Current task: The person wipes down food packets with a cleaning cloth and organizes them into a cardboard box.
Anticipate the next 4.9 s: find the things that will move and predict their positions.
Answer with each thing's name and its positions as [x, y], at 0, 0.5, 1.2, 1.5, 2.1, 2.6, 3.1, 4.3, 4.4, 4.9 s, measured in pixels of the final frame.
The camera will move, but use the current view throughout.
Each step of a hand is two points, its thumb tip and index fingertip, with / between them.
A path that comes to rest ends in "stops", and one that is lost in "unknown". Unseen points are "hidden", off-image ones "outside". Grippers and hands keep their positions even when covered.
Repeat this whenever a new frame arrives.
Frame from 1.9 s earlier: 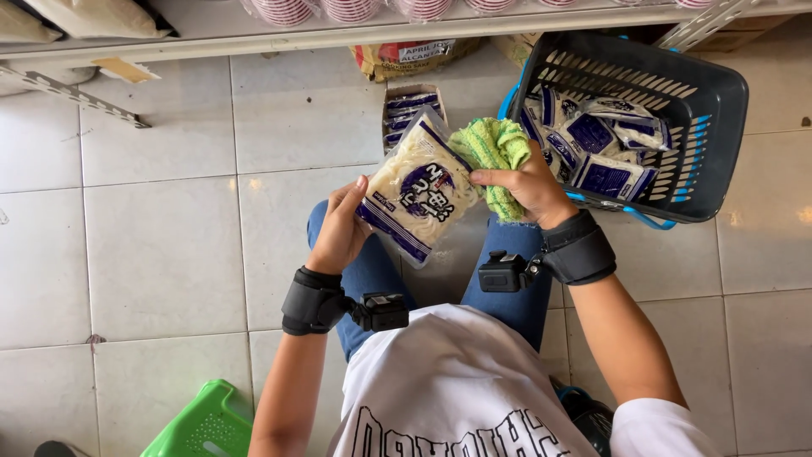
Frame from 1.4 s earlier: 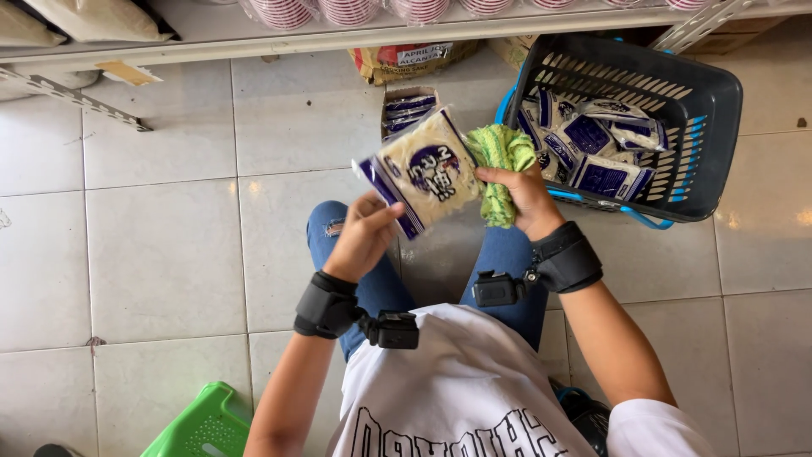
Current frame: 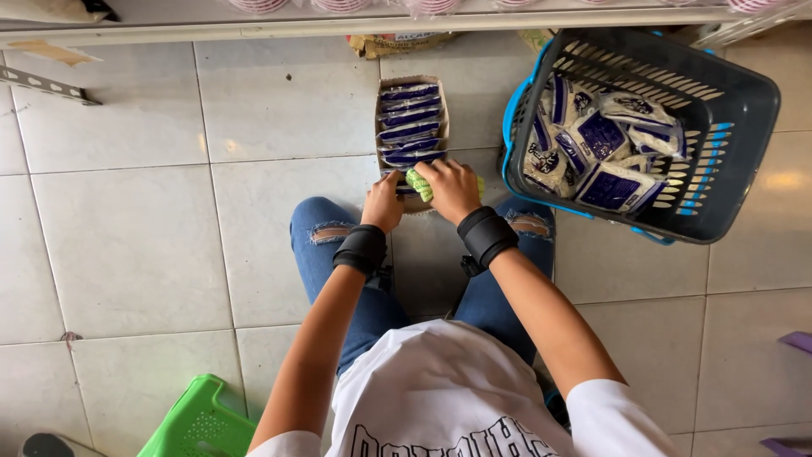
green cleaning cloth: [421, 183] [421, 182] [421, 173] [418, 175] [437, 175] [537, 180] [657, 117] [606, 167] [551, 181] [451, 211]
white and purple noodle packet: [406, 187] [408, 165] [414, 173] [414, 173] [414, 173] [414, 173] [414, 173] hidden hidden hidden
white and purple noodle packet: [636, 109] [636, 109] [636, 109] [636, 109] [636, 109] [636, 109] [577, 137] [529, 144] [480, 154] [417, 198]
left hand: [401, 197]/[402, 176] [400, 195]/[396, 172] [404, 168]/[409, 130] [409, 166]/[411, 128] [407, 185]/[407, 158] [515, 182]/[503, 169] [584, 122]/[558, 119] [527, 192]/[541, 167] [486, 205]/[498, 168] [437, 252]/[439, 178]
right hand: [435, 184]/[420, 171] [431, 172]/[418, 163] [427, 164]/[420, 159] [423, 164]/[421, 164] [451, 178]/[444, 164] [517, 197]/[547, 161] [639, 119]/[670, 116] [576, 184]/[624, 156] [519, 205]/[557, 176] [439, 237]/[443, 212]

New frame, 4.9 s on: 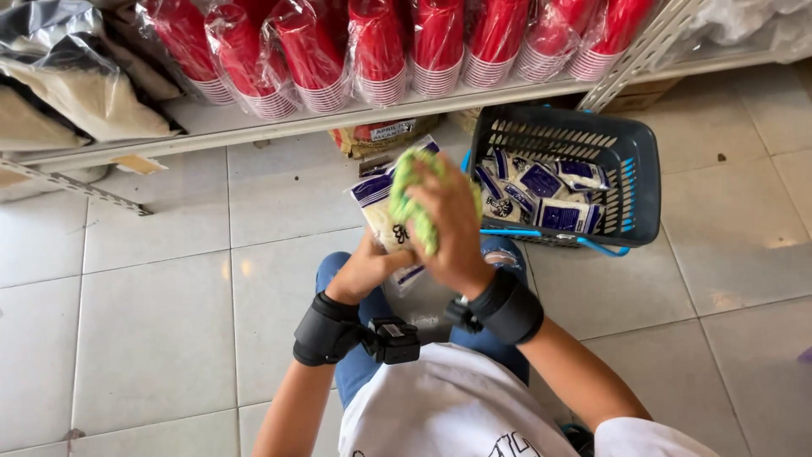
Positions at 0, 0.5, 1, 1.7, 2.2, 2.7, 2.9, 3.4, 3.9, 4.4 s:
green cleaning cloth: [414, 193] [428, 181] [456, 200] [481, 173] [482, 191] [510, 220] [520, 216] [524, 219] [525, 221] [507, 210]
white and purple noodle packet: [396, 213] [400, 195] [388, 199] [415, 201] [413, 197] [458, 208] [466, 209] [469, 214] [469, 216] [443, 227]
left hand: [417, 251]/[410, 196] [412, 238]/[410, 185] [357, 194]/[371, 181] [375, 217]/[385, 210] [393, 227]/[386, 206] [415, 241]/[399, 203] [400, 244]/[398, 202] [388, 274]/[401, 201] [393, 279]/[401, 208] [395, 223]/[380, 178]
right hand: [409, 216]/[408, 193] [419, 201]/[426, 170] [449, 196]/[446, 186] [468, 180]/[469, 156] [487, 175]/[475, 173] [482, 213]/[471, 186] [492, 213]/[483, 188] [496, 217]/[486, 189] [494, 216]/[483, 188] [465, 225]/[463, 196]

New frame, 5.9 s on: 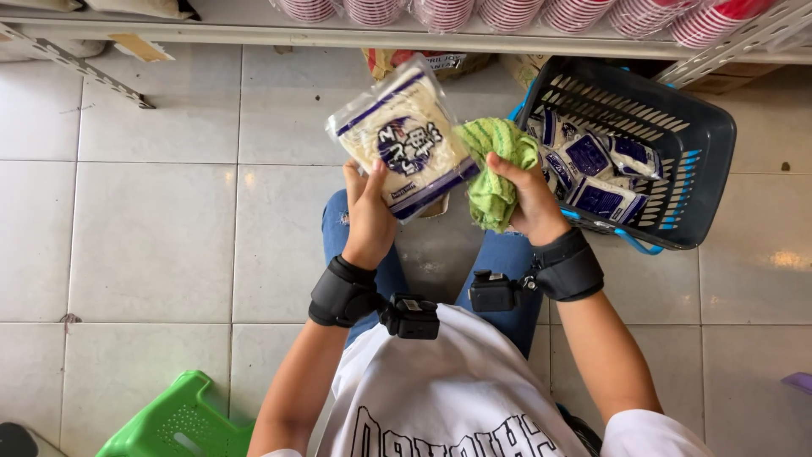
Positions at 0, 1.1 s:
green cleaning cloth: [496, 168] [414, 204]
white and purple noodle packet: [403, 142] [429, 182]
left hand: [381, 162]/[377, 150] [430, 229]/[430, 212]
right hand: [490, 160]/[484, 139] [424, 204]/[409, 188]

